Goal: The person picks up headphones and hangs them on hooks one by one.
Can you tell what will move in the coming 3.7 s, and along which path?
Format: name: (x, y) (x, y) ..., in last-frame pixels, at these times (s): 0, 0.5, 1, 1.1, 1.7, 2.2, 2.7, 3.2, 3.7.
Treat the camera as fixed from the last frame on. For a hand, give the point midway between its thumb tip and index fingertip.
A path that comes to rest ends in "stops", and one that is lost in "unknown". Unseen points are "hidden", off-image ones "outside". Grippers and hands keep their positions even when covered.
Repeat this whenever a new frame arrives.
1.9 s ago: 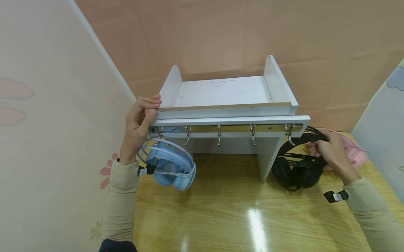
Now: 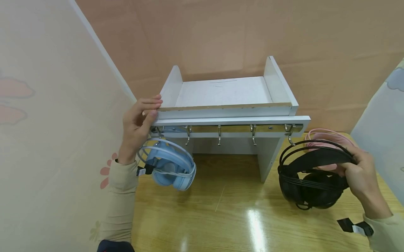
black headphones: (314, 177) (314, 181) (315, 183) (315, 183) (311, 186) (304, 186) (300, 186) (293, 185) (284, 185)
right hand: (342, 159) (344, 162) (344, 163) (345, 164) (344, 168) (336, 171) (334, 173) (323, 170) (317, 172)

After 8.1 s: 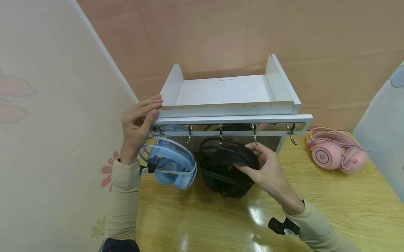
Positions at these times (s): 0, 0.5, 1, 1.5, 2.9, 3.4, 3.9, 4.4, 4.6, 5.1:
right hand: (242, 159) (238, 158) (234, 157) (235, 155) (264, 160) (282, 159) (302, 152) (320, 144) (324, 144) (336, 141)

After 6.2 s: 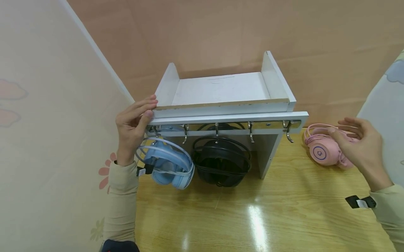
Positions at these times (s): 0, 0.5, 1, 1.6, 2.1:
right hand: (344, 124) (351, 119) (359, 116) (365, 118) (369, 117)

